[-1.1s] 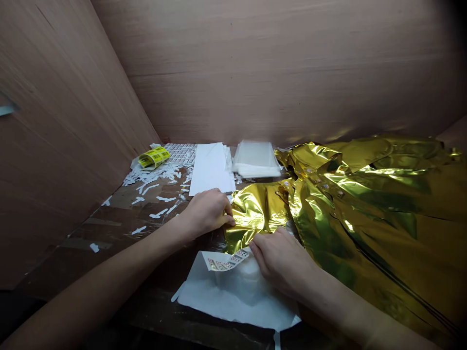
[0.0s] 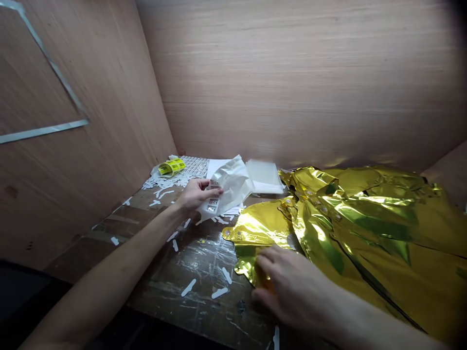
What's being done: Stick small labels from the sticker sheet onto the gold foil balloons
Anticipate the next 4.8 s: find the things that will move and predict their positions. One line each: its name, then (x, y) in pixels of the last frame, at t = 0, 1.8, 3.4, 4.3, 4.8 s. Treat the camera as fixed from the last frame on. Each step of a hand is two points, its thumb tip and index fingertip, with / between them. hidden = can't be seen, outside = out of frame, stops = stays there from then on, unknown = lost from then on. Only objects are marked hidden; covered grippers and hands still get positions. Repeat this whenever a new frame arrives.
white sticker sheet with CE labels: (229, 187) (445, 340) (366, 285) (285, 269) (272, 274)
gold foil balloon: hidden (336, 196) (363, 197) (350, 196) (350, 196)
small CE label: hidden hidden hidden (282, 235) (274, 242)
left hand: (226, 194)/(222, 191) (416, 314)/(402, 298) (344, 268)/(311, 264) (273, 243)/(266, 244) (279, 242)/(276, 242)

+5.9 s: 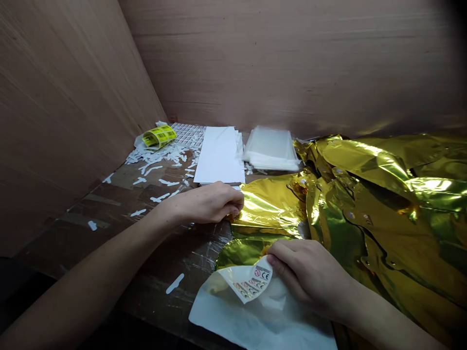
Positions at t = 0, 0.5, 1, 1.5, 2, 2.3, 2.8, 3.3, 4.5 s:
white sticker sheet with CE labels: (257, 309) (258, 310) (259, 310) (260, 311) (261, 310) (261, 311) (260, 276) outside (221, 325)
left hand: (235, 209)/(236, 216) (237, 209)/(238, 218) (236, 211)/(239, 220) (237, 211)/(240, 219) (241, 217)/(241, 215) (245, 220)/(241, 204) (269, 245)/(263, 226) outside/(214, 331) (210, 306)/(261, 244)
right hand: (270, 258)/(276, 269) (270, 258)/(273, 267) (270, 259)/(274, 269) (271, 259)/(274, 268) (271, 259)/(277, 270) (270, 259)/(276, 269) (269, 232)/(274, 238) (282, 249)/(290, 251) (453, 231)/outside

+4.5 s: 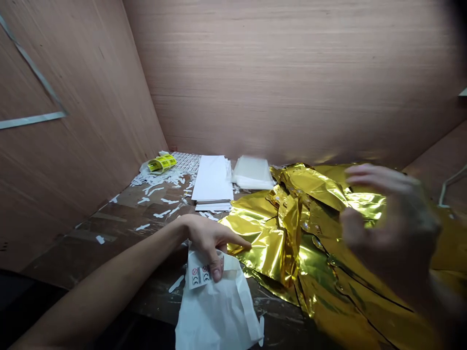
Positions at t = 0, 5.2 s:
white sticker sheet with CE labels: (217, 306) (226, 262)
left hand: (210, 284)/(248, 247) (231, 246)/(242, 224)

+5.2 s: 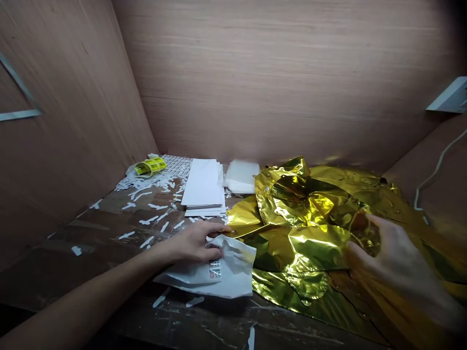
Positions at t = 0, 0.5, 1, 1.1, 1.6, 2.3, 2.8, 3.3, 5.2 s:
white sticker sheet with CE labels: (215, 270) (210, 263) (205, 257) (206, 258) (203, 265) (201, 258) (202, 265) (200, 265) (206, 254)
gold foil balloon: hidden (308, 212) (305, 211) (304, 212) (303, 214) (304, 213) (305, 215) (304, 216) (321, 210)
left hand: (221, 253)/(233, 230) (216, 251)/(231, 222) (213, 245)/(226, 220) (213, 246)/(227, 221) (209, 252)/(226, 232) (209, 248)/(225, 224) (207, 257)/(231, 223) (208, 257)/(230, 227) (215, 241)/(213, 234)

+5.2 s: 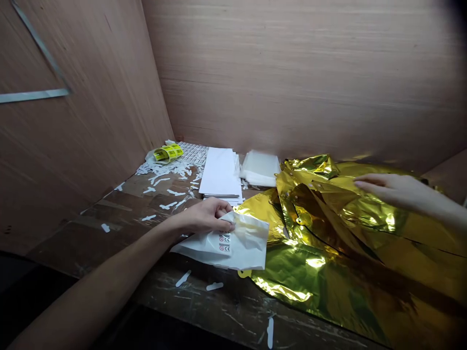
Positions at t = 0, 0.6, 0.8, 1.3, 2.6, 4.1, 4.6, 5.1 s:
white sticker sheet with CE labels: (226, 243) (232, 264) (246, 267) (252, 276) (256, 284) stops
small CE label: hidden hidden hidden (249, 239) (258, 249) (257, 242) stops
left hand: (236, 231)/(232, 224) (241, 245)/(228, 241) (243, 250)/(238, 241) (251, 235)/(248, 242) (259, 243)/(249, 247) (256, 241)/(254, 240) (255, 239)/(256, 236) (252, 239)/(256, 233)
right hand: (360, 184)/(359, 184) (256, 247)/(245, 223) (262, 233)/(251, 224) (256, 245)/(247, 234) (262, 235)/(265, 248) (263, 238)/(261, 248) (264, 240)/(259, 244) (263, 240)/(253, 236)

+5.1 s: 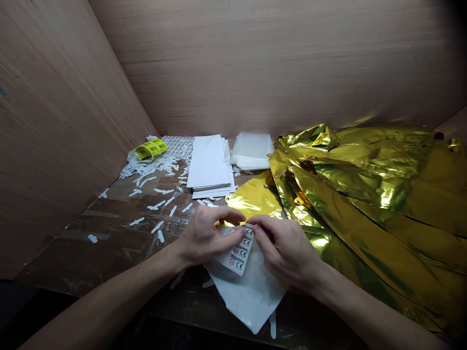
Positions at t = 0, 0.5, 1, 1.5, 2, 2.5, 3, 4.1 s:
white sticker sheet with CE labels: (247, 280) (247, 278) (275, 204) (284, 194) (277, 199) (276, 202) (275, 202) (219, 176)
small CE label: (247, 232) (244, 227) (223, 205) hidden hidden hidden hidden hidden
left hand: (242, 230)/(247, 223) (240, 225)/(243, 228) (224, 211)/(218, 208) (235, 231)/(240, 210) (234, 229)/(240, 214) (234, 228)/(239, 214) (233, 228)/(238, 220) (210, 167)/(209, 168)
right hand: (255, 230)/(244, 227) (251, 232)/(244, 220) (302, 197)/(293, 189) (316, 186)/(309, 180) (307, 192)/(301, 187) (304, 194)/(299, 188) (302, 196)/(297, 190) (256, 278)/(254, 269)

